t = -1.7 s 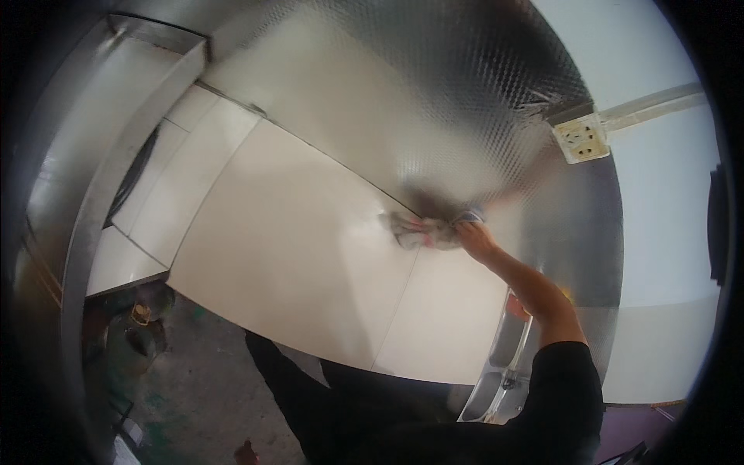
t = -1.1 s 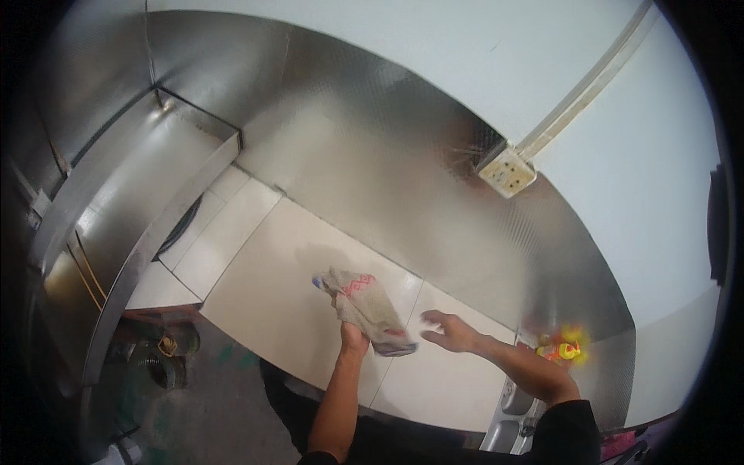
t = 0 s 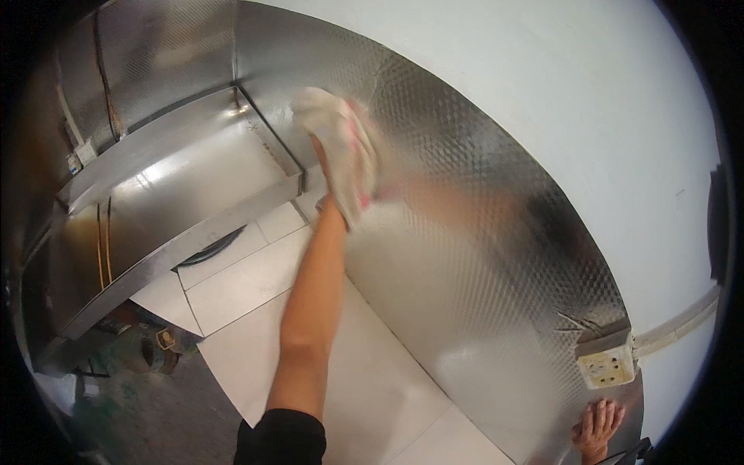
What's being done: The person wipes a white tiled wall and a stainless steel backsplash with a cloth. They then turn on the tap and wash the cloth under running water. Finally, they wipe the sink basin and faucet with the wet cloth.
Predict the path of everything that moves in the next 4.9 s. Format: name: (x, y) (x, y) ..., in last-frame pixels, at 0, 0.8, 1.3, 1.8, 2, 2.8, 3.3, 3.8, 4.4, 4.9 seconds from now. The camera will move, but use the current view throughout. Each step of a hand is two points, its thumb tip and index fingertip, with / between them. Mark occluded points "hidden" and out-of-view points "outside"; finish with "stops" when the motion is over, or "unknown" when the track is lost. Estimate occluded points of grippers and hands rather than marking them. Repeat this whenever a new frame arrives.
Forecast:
beige cloth with pink and blue stripes: (346, 151) (370, 298) (345, 264) (341, 251) (401, 289) (428, 348) (373, 262) (326, 211) (347, 209) (338, 201)
left hand: (323, 116)/(327, 102) (401, 257)/(396, 250) (387, 243)/(368, 237) (368, 233)/(352, 226) (411, 283)/(403, 276) (440, 329)/(437, 323) (383, 263)/(383, 257) (328, 212)/(336, 205) (350, 219)/(358, 211) (349, 213)/(356, 208)

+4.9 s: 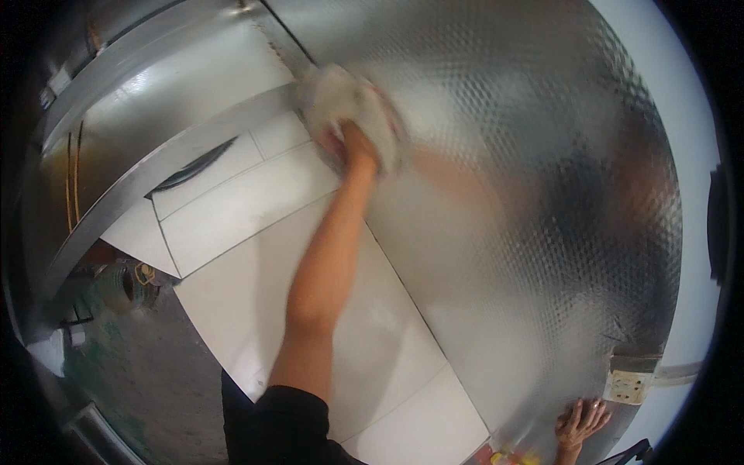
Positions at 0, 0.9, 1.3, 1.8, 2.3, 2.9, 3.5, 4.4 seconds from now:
beige cloth with pink and blue stripes: (353, 114) (351, 191) (457, 367) (423, 453) (387, 443) (377, 351) (280, 264) (201, 260)
left hand: (367, 129)/(373, 124) (363, 155)/(372, 150) (463, 367)/(462, 355) (418, 428)/(446, 430) (393, 445)/(393, 437) (144, 340)/(145, 340) (105, 371)/(106, 374) (104, 357)/(106, 359)
right hand: (570, 415)/(585, 400) (568, 412)/(582, 397) (577, 398)/(580, 382) outside/(449, 456) outside/(398, 452) (353, 346)/(387, 335) (263, 253)/(281, 232) (183, 288)/(193, 256)

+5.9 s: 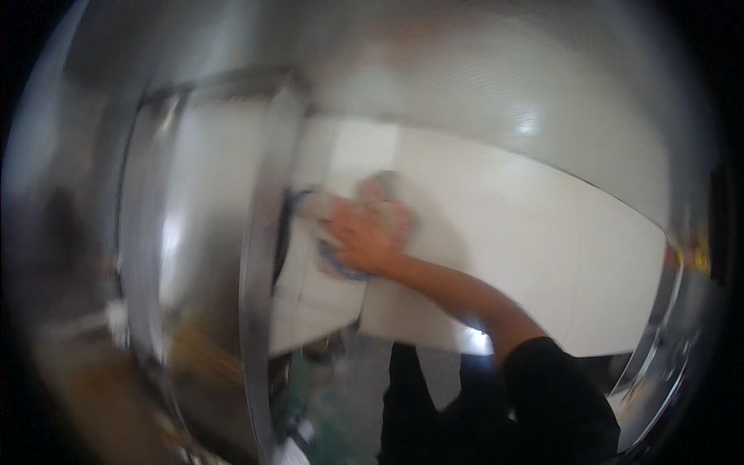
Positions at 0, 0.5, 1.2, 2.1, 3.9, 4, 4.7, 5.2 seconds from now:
beige cloth with pink and blue stripes: (360, 219) (348, 273) (588, 282) (642, 256) (629, 321) (629, 329) (676, 218) (677, 239)
left hand: (361, 439)/(358, 437) outside (368, 442)/(362, 436) (406, 364)/(395, 346) (528, 226)/(533, 166) (527, 226)/(534, 167) (524, 225)/(527, 164) (534, 220)/(540, 189)
right hand: (339, 254)/(332, 223) (323, 316)/(306, 290) (576, 292)/(596, 278) (639, 248)/(650, 243) (627, 315)/(636, 308) (629, 318)/(638, 313) (677, 213)/(679, 214) (684, 226)/(683, 233)

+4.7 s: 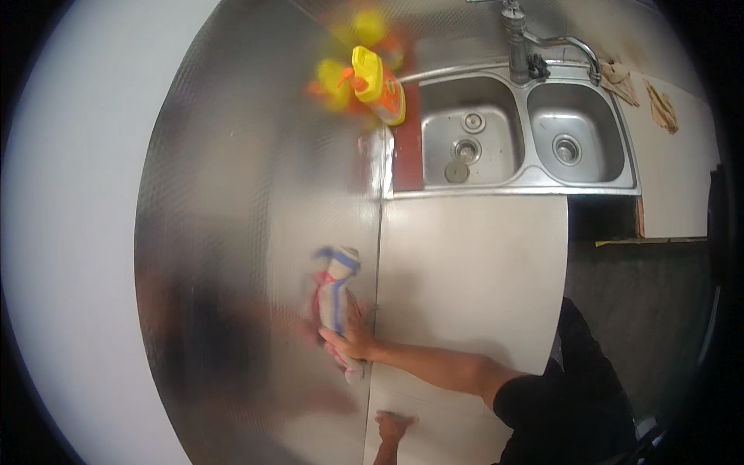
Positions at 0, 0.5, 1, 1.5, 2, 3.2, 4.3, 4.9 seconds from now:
beige cloth with pink and blue stripes: (337, 300) (369, 208) (320, 207) (391, 152) (342, 122) (340, 114) (495, 446) outside
left hand: (418, 418)/(375, 410) (412, 415)/(389, 406) (405, 398)/(388, 398) (413, 403)/(396, 397) (417, 415)/(394, 407) (422, 416)/(401, 406) (455, 462)/(451, 433) outside
right hand: (327, 322)/(329, 292) (344, 211)/(357, 185) (292, 236)/(293, 203) (360, 164)/(363, 148) (311, 163)/(315, 139) (323, 170)/(319, 140) (482, 444)/(461, 438) (588, 420)/(554, 425)

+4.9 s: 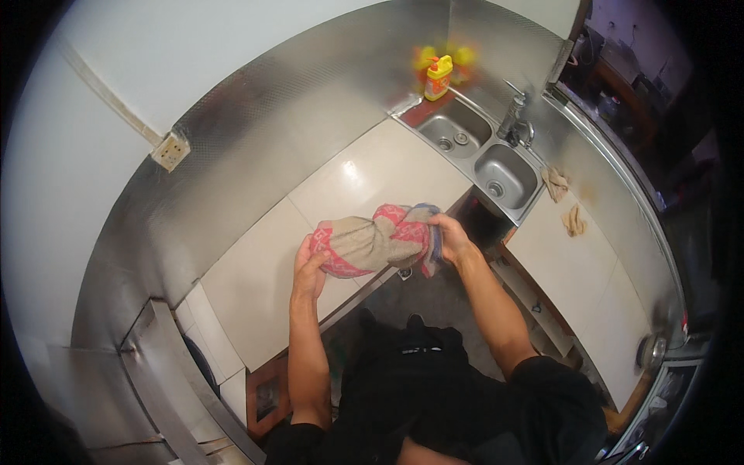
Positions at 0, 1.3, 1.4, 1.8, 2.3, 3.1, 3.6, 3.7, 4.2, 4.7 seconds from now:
beige cloth with pink and blue stripes: (374, 242) (377, 175) (381, 172) (386, 180) (397, 167) (421, 151) (416, 154) (414, 155) (399, 149) (399, 149)
yellow dish soap pump bottle: (438, 78) (438, 78) (438, 78) (437, 85) (491, 132) (589, 288) (583, 256) stops
chrome swivel faucet: (517, 117) (517, 117) (517, 117) (517, 117) (517, 117) (517, 117) (515, 115) (510, 109) (492, 92) (501, 105)
round metal drain stopper: (444, 144) (444, 144) (444, 144) (444, 144) (444, 144) (444, 144) (444, 144) (444, 144) (444, 144) (427, 156)
left hand: (327, 251)/(325, 230) (349, 180)/(367, 174) (349, 179)/(366, 173) (359, 182)/(372, 179) (373, 161)/(384, 163) (401, 142)/(409, 145) (396, 146)/(401, 152) (398, 150)/(398, 155) (434, 149)/(426, 142) (430, 160)/(425, 156)
right hand: (428, 218)/(407, 214) (433, 139)/(429, 133) (446, 97)/(442, 90) (441, 76)/(439, 72) (504, 131)/(507, 130) (603, 290)/(609, 299) (510, 135)/(513, 152) (490, 120)/(491, 135) (504, 80)/(505, 73) (516, 84)/(519, 86)

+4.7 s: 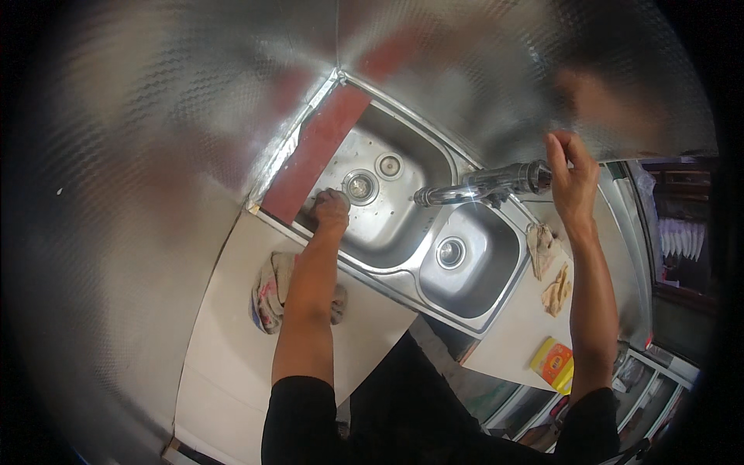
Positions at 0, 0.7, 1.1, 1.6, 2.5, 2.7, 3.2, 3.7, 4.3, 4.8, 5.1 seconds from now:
beige cloth with pink and blue stripes: (279, 293) (279, 293) (279, 293) (279, 293) (279, 293) (279, 293) (279, 293) (279, 293) (298, 294) (347, 270) (382, 241)
round metal drain stopper: (330, 200) (356, 185) stops
round steel sink strainer basket: (388, 166) (388, 166) (388, 166) (388, 166) (392, 182) (380, 158) (348, 98) (350, 105) stops
left hand: (338, 203)/(327, 196) (353, 195)/(354, 188) (350, 212)/(358, 189) (352, 222)/(354, 198) (333, 234)/(330, 228) (333, 233)/(328, 233) (335, 232)/(327, 236) (326, 229)/(321, 214) (309, 291)/(272, 277) (323, 262)/(320, 250) (355, 228)/(365, 216)
right hand: (546, 136)/(545, 132) (538, 143)/(536, 143) (536, 142)/(535, 142) (538, 203)/(542, 187) (392, 185)/(392, 182) (387, 165)/(385, 159) (372, 120)/(363, 105) (566, 205)/(572, 179) (542, 161)/(556, 127) (508, 222)/(512, 202) (397, 245)/(396, 222)

